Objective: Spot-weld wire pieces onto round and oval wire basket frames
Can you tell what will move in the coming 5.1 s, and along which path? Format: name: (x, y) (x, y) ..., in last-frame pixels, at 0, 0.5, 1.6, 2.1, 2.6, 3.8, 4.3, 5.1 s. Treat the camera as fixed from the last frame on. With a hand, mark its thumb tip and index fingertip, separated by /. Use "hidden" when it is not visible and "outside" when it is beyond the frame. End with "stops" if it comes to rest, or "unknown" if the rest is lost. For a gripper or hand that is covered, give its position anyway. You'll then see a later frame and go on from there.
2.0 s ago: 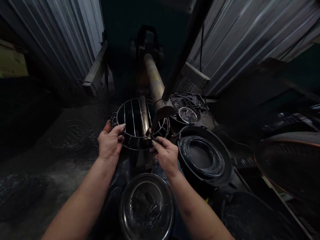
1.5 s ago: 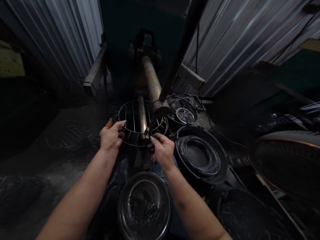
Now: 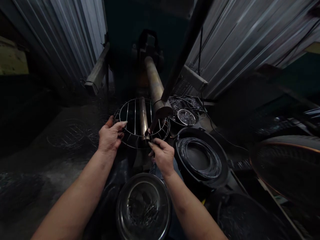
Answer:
round wire basket frame: (142, 123) (141, 123) (143, 122) (142, 123) (142, 122) (141, 147) (145, 162) (145, 165)
steel bowl of short wire pieces: (144, 207) (144, 207) (144, 207) (144, 207) (144, 207) (166, 191) (206, 162) (202, 158)
right hand: (150, 142)/(149, 142) (149, 140)/(149, 140) (150, 142)/(150, 139) (150, 141)/(149, 139) (149, 142)/(150, 140) (195, 189)/(195, 186) (223, 167)/(222, 163) (182, 165)/(177, 162)

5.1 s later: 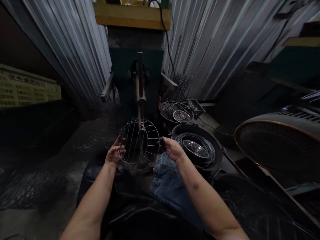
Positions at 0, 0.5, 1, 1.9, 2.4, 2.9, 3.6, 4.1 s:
round wire basket frame: (139, 143) (140, 136) (141, 135) (141, 130) stops
left hand: (120, 148)/(120, 137) (131, 146)/(125, 137) (143, 142)/(136, 132) (144, 137)/(134, 129) (144, 137)/(136, 131) (144, 137)/(139, 134) (144, 135)/(141, 134) (142, 135)/(138, 135)
right hand: (161, 139)/(160, 140) (151, 142)/(153, 140) (152, 141)/(152, 142) (156, 133)/(156, 133) (154, 130)/(154, 130) (155, 131)/(154, 131) (152, 127)/(152, 127) (148, 123)/(148, 124)

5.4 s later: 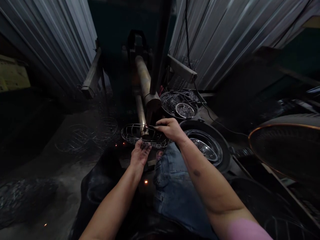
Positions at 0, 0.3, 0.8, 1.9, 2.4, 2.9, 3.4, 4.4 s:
left hand: (141, 140)/(141, 142) (139, 141)/(142, 144) (151, 147)/(144, 137) (148, 145)/(143, 136) (150, 145)/(142, 136) (152, 146)/(143, 137) (150, 142)/(139, 136) (147, 142)/(140, 139)
right hand: (154, 128)/(154, 128) (160, 127)/(160, 126) (169, 144)/(168, 141) (161, 134)/(162, 133) (157, 130)/(155, 128) (165, 135)/(163, 134) (157, 129)/(156, 129) (165, 134)/(164, 133)

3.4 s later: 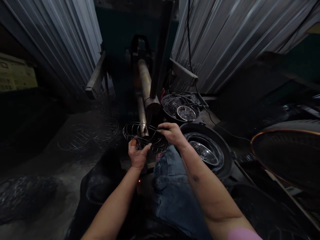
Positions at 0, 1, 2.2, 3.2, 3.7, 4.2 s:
round wire basket frame: (146, 137) (146, 138) (144, 139) (143, 151) (145, 154) (144, 157)
yellow and black pliers: hidden hidden (211, 202) (222, 206) (227, 208) (164, 195)
left hand: (150, 143)/(140, 136) (147, 143)/(140, 139) (144, 143)/(137, 143) (142, 155)/(136, 153) (144, 159)/(138, 155) (145, 163)/(137, 154)
right hand: (157, 130)/(156, 130) (165, 136)/(164, 134) (148, 145)/(146, 143) unknown

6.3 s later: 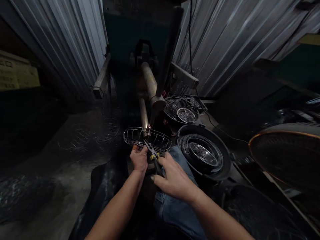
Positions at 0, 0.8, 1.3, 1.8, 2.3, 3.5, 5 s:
yellow and black pliers: (154, 157) (157, 153) (156, 149) (214, 206) hidden hidden hidden
left hand: (148, 144)/(142, 143) (147, 143)/(141, 142) (149, 141)/(143, 140) (152, 140)/(145, 139) (152, 140)/(146, 140) (149, 140)/(144, 140) (142, 139)/(146, 144)
right hand: (156, 175)/(157, 170) (159, 169)/(158, 165) (158, 166)/(158, 163) (207, 197)/(205, 199) unknown

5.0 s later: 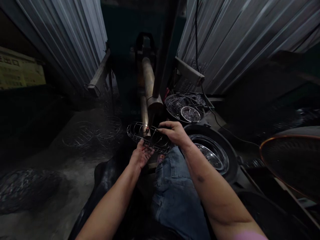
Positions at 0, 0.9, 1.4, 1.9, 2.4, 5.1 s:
left hand: (142, 139)/(146, 145) (153, 147)/(143, 135) (152, 146)/(143, 135) (154, 147)/(141, 134) (152, 146)/(139, 135) unknown
right hand: (159, 130)/(158, 128) (163, 134)/(162, 135) (164, 133)/(161, 133) (165, 130)/(162, 129) (171, 140)/(168, 138) (257, 203)/(282, 206)

